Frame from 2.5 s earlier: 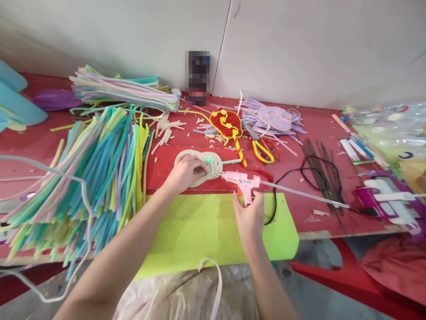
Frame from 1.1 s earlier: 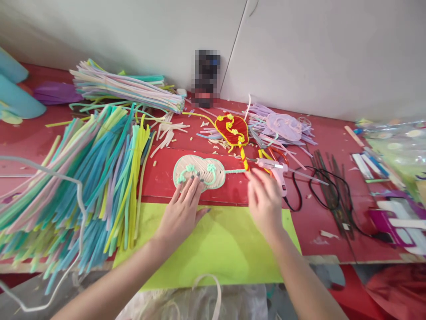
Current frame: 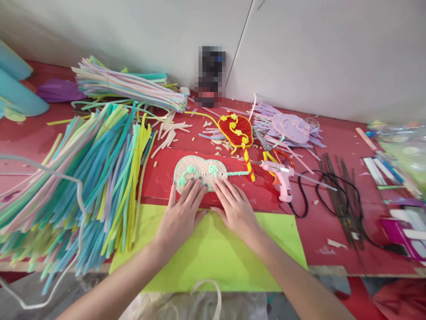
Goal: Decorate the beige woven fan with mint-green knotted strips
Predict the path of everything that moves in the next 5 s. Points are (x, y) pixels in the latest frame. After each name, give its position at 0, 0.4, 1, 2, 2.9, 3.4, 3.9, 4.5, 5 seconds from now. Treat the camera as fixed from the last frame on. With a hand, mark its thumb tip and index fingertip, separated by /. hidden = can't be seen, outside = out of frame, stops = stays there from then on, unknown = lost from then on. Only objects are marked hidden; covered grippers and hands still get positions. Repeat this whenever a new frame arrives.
left hand: (204, 208)/(208, 188) (204, 207)/(207, 189) (203, 207)/(207, 189) (203, 207)/(207, 190) (203, 207)/(207, 189) (204, 208)/(207, 188) (203, 208)/(207, 189) (200, 202)/(207, 189) (191, 177)/(179, 192)

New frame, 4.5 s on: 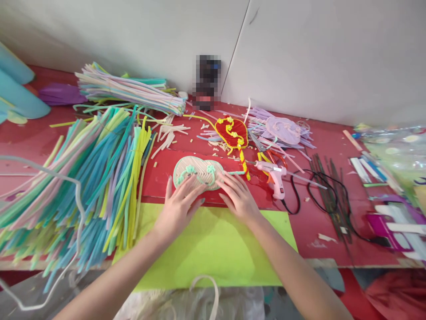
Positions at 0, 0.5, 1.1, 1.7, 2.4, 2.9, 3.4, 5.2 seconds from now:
left hand: (198, 199)/(205, 187) (191, 174)/(180, 189) (183, 156)/(185, 164) (157, 144)/(195, 142) (161, 146)/(200, 149) (167, 151)/(173, 158) (177, 157)/(172, 169) (181, 161)/(178, 160)
right hand: (223, 195)/(215, 181) (226, 182)/(221, 175) (218, 164)/(215, 168) (222, 163)/(214, 165) (223, 164)/(218, 166) (233, 159)/(234, 168) (218, 168)/(219, 179) (283, 178)/(285, 185)

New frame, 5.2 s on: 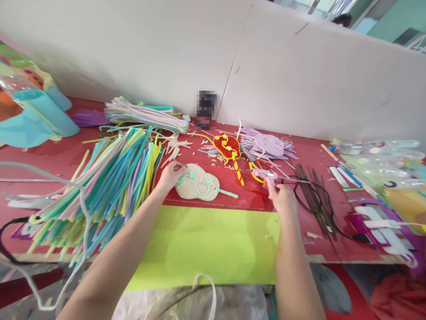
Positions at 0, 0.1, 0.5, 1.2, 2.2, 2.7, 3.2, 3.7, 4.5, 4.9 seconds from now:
beige woven fan with mint-green decoration: (197, 183) (197, 183) (196, 179) (197, 157) (208, 175) (207, 176) (207, 176) (208, 177) (188, 150) (215, 139)
left hand: (186, 169)/(184, 168) (186, 168)/(184, 168) (186, 164)/(184, 164) (190, 163)/(192, 157) (195, 168)/(202, 173) (188, 163)/(192, 171) (187, 161)/(190, 166) (189, 162)/(187, 167) (178, 157)/(181, 151) (188, 162)/(194, 155)
right hand: (270, 181)/(273, 188) (274, 180)/(277, 186) (218, 172)/(218, 181) (211, 171)/(211, 173) (215, 169)/(214, 165) (214, 170)/(212, 166) (215, 170)/(213, 165) (215, 170)/(213, 165) (203, 179)/(201, 177) (211, 171)/(209, 171)

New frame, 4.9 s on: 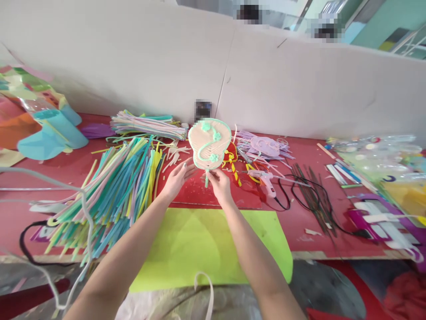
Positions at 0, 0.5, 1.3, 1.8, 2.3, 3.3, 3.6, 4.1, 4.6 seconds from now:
beige woven fan with mint-green decoration: (210, 144) (216, 142) (193, 151) (232, 142) (228, 144) (189, 155) (188, 156) (190, 160) (199, 167)
left hand: (187, 165)/(192, 159) (195, 171)/(198, 167) (182, 164)/(182, 164) (161, 161)/(164, 158) (172, 163)/(161, 150) (186, 169)/(185, 166) (186, 168)/(185, 166) (182, 164)/(171, 149) (190, 168)/(182, 154)
right hand: (208, 173)/(207, 173) (212, 170)/(210, 170) (203, 178)/(202, 178) (223, 167)/(221, 167) (222, 168)/(220, 169) (201, 182)/(200, 182) (200, 182)/(199, 182) (199, 187)/(198, 186) (209, 175)/(208, 178)

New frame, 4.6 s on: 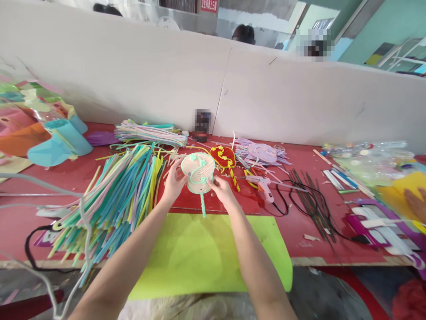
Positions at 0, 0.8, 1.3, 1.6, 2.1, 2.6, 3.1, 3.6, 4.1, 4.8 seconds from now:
beige woven fan with mint-green decoration: (198, 172) (193, 170) (190, 172) (189, 173) (190, 173) (192, 171) (188, 173) (194, 169) (193, 173) (193, 174)
left hand: (190, 174)/(183, 160) (191, 177)/(185, 182) (191, 177)/(184, 181) (191, 177)/(185, 180) (189, 176)/(187, 174) (181, 173)/(173, 181) (193, 174)/(181, 184) (189, 173)/(168, 150) (190, 176)/(186, 163) (190, 176)/(186, 166)
right hand: (208, 181)/(207, 183) (204, 182)/(203, 183) (203, 183)/(205, 187) (201, 184)/(204, 188) (201, 184)/(204, 188) (202, 183)/(204, 186) (200, 185)/(202, 188) (206, 182)/(206, 184) stops

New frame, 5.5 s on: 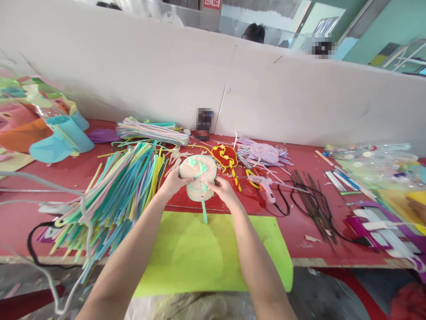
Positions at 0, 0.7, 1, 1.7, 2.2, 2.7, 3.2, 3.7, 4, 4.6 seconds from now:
left hand: (195, 179)/(192, 166) (196, 181)/(195, 167) (198, 185)/(197, 173) (196, 176)/(196, 174) (195, 175)/(194, 173) (194, 173)/(192, 169) (195, 173)/(194, 169) (193, 171)/(193, 170) (191, 170)/(191, 170) (196, 175)/(196, 169)
right hand: (208, 183)/(206, 178) (207, 186)/(206, 180) (214, 178)/(211, 176) (218, 176)/(216, 176) (217, 175)/(216, 176) (214, 178)/(213, 175) stops

